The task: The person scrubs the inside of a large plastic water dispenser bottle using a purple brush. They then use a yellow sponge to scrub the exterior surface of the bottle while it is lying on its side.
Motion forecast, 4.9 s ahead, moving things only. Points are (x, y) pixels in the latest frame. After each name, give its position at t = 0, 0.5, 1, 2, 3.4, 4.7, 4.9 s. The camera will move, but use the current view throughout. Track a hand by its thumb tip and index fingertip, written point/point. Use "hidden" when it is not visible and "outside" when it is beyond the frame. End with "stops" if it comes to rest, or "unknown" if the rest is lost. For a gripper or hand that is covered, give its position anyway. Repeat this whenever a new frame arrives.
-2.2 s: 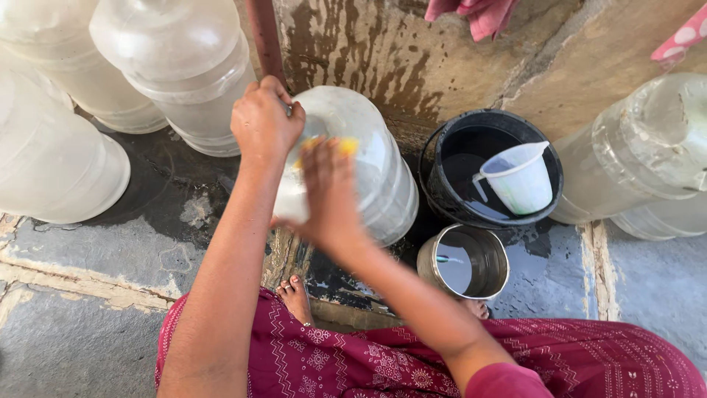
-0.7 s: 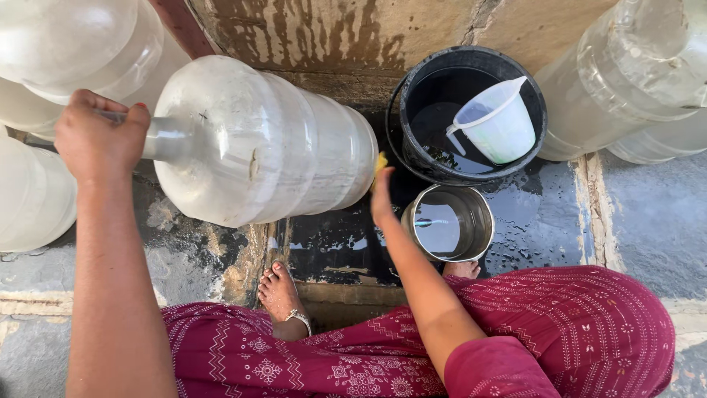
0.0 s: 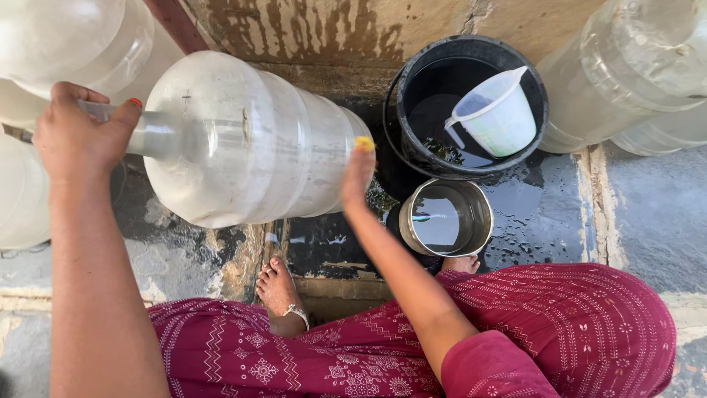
large clear plastic water bottle: (252, 144) (247, 137) (246, 140) (239, 153) (235, 146) (241, 136) (240, 140)
yellow sponge: (363, 146) (364, 143) (263, 143) (267, 85) (346, 149) (369, 152) (350, 148)
left hand: (136, 107)/(92, 105) (116, 117)/(86, 118) (123, 110)/(84, 110) (152, 102)/(130, 104) (121, 103)/(103, 103) (106, 119)/(88, 125) (105, 121)/(82, 128)
right hand: (356, 148)/(368, 138) (356, 155)/(364, 146) (284, 210)/(277, 152) (300, 98)/(267, 79) (334, 165)/(347, 136) (386, 153)/(366, 150) (397, 154)/(358, 155)

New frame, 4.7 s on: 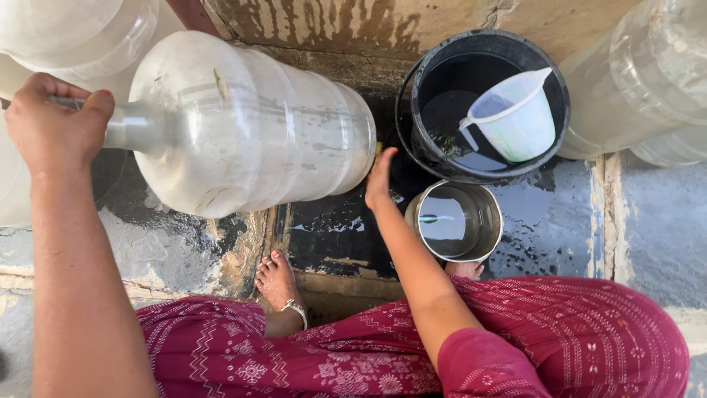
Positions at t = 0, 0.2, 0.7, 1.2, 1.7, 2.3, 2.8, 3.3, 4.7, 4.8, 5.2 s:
large clear plastic water bottle: (245, 127) (244, 131) (239, 146) (236, 149) (247, 153) (245, 154) (249, 153) (243, 159) (233, 163) stops
yellow sponge: (379, 149) (359, 145) (276, 127) (341, 141) (383, 151) (365, 147) (287, 142) (227, 206) (252, 109) (254, 127) (248, 133)
left hand: (101, 102)/(82, 108) (100, 104)/(75, 110) (81, 111)/(52, 114) (80, 115)/(64, 125) (116, 113)/(54, 117) (118, 120)/(66, 126) (114, 116)/(71, 116) (116, 111)/(77, 109) (118, 102)/(86, 104) stops
right hand: (396, 151)/(375, 146) (408, 153)/(367, 152) (267, 183)/(282, 139) (391, 167)/(361, 171) (393, 153)/(381, 148) (356, 159)/(367, 144) (290, 184)/(296, 148) (220, 271)/(236, 214) (236, 185)/(260, 111) (232, 204)/(254, 131) (219, 219)/(252, 136)

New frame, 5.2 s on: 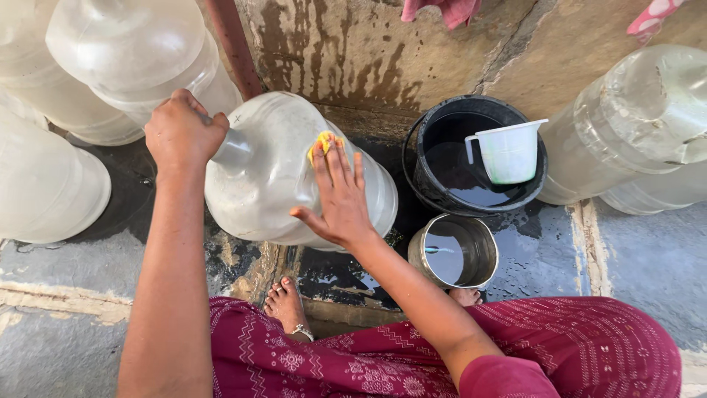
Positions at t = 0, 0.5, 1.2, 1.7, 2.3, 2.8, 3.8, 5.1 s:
large clear plastic water bottle: (295, 172) (298, 174) (302, 170) (299, 169) (310, 171) (307, 164) (306, 157) (310, 157)
yellow sponge: (325, 146) (310, 155) (335, 152) (403, 190) (330, 100) (315, 144) (333, 175) (399, 190)
left hand: (217, 120)/(198, 119) (221, 120)/(203, 120) (220, 114)/(205, 115) (208, 117)/(193, 119) (256, 122)/(221, 107) (249, 115)/(213, 107) (233, 112)/(210, 107) (228, 108)/(207, 107)
right hand: (296, 211)/(323, 149) (288, 219)/(289, 159) (340, 195)/(334, 157) (397, 192)/(397, 188) (328, 115)/(322, 95) (295, 209)/(308, 159) (318, 239)/(316, 189) (386, 191)/(399, 177)

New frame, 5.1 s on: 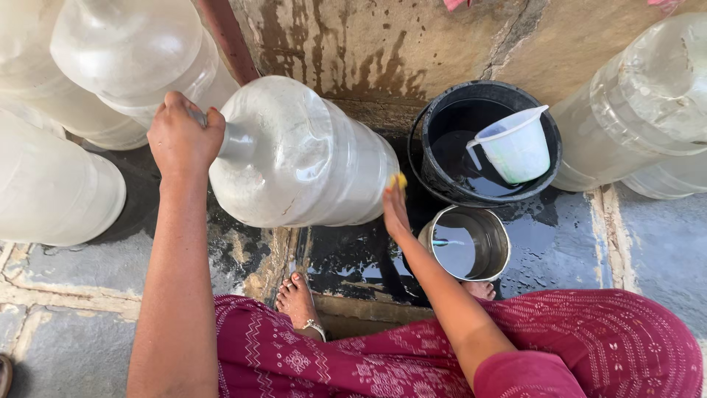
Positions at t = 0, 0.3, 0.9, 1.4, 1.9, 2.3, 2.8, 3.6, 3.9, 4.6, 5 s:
large clear plastic water bottle: (298, 155) (296, 152) (295, 153) (294, 164) (289, 166) (286, 165) (287, 169) (283, 166) (285, 175) (266, 181) (268, 173)
yellow sponge: (397, 182) (340, 175) (339, 153) (392, 190) (390, 158) (373, 166) (296, 181) (393, 173) (383, 191) (357, 188) (345, 141)
left hand: (210, 111)/(188, 111) (204, 110)/(179, 106) (194, 121)/(176, 118) (185, 124)/(167, 123) (170, 128)/(151, 131) (167, 128)/(150, 136) (170, 134)/(155, 142) (168, 133)/(150, 138) (157, 149)/(141, 166) (335, 160)/(320, 142) (334, 157)/(322, 137)
right hand: (383, 185)/(396, 169) (318, 230)/(335, 189) (329, 209)/(340, 168) (417, 171)/(381, 178) (372, 165)/(376, 158) (345, 195)/(370, 168) (296, 232)/(301, 193) (372, 187)/(387, 173) (392, 176)/(383, 183) (340, 218)/(358, 192) (355, 153)/(344, 141)

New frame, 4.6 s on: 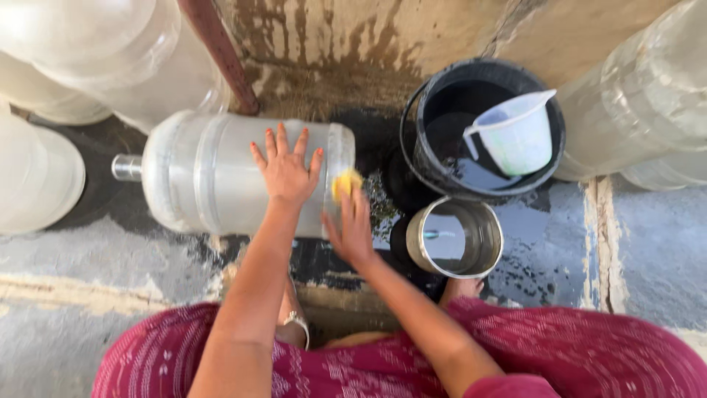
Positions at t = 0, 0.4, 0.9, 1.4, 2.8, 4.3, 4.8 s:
large clear plastic water bottle: (243, 174) (244, 165) (246, 166) (249, 165) (252, 167) (237, 176) (235, 201)
yellow sponge: (346, 184) (333, 128) (351, 209) (355, 185) (355, 208) (330, 239) (355, 183)
left hand: (321, 151)/(305, 129) (320, 148)/(306, 124) (319, 144)/(305, 124) (319, 144)/(306, 123) (322, 145)/(310, 126) (308, 150)/(295, 130) (300, 155)/(288, 138)
right hand: (326, 215)/(346, 188) (344, 143)/(333, 128) (363, 181)/(342, 184) (373, 172)/(340, 178) (364, 176)/(333, 192) (365, 197)/(323, 221) (365, 178)/(358, 170)

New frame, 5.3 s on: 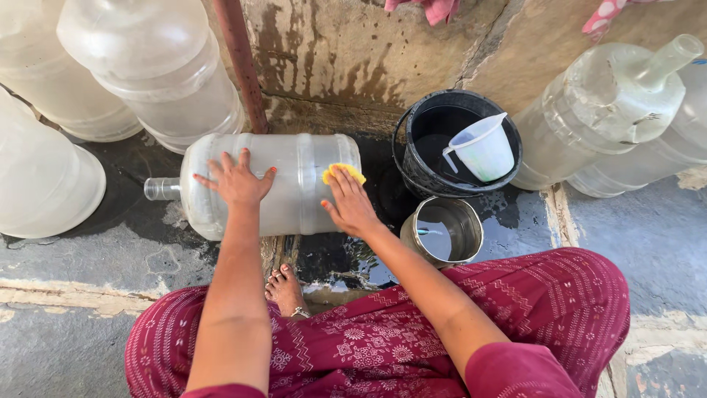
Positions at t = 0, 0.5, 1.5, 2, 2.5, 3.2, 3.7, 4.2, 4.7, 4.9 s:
large clear plastic water bottle: (267, 185) (276, 192) (305, 199) (301, 201) (308, 198) (303, 196) (301, 204) (299, 198) stops
yellow sponge: (344, 175) (332, 173) (362, 136) (353, 136) (279, 179) (312, 181) (377, 153) (247, 182) (255, 190) (274, 201)
left hand: (275, 173)/(245, 151) (240, 183)/(188, 167) (240, 187)/(222, 176) (236, 191)/(220, 181) (235, 187)/(220, 176) (231, 177)/(217, 172) (238, 189)/(206, 193) (226, 183)/(208, 186) stops
right hand: (324, 202)/(332, 173) (338, 186)/(334, 170) (335, 135)/(362, 134) (331, 143)/(339, 141) (281, 213)/(286, 193) (298, 214)/(312, 200) (358, 149)/(382, 152) (245, 216)/(253, 186) (250, 235)/(262, 202) (278, 241)/(278, 209)

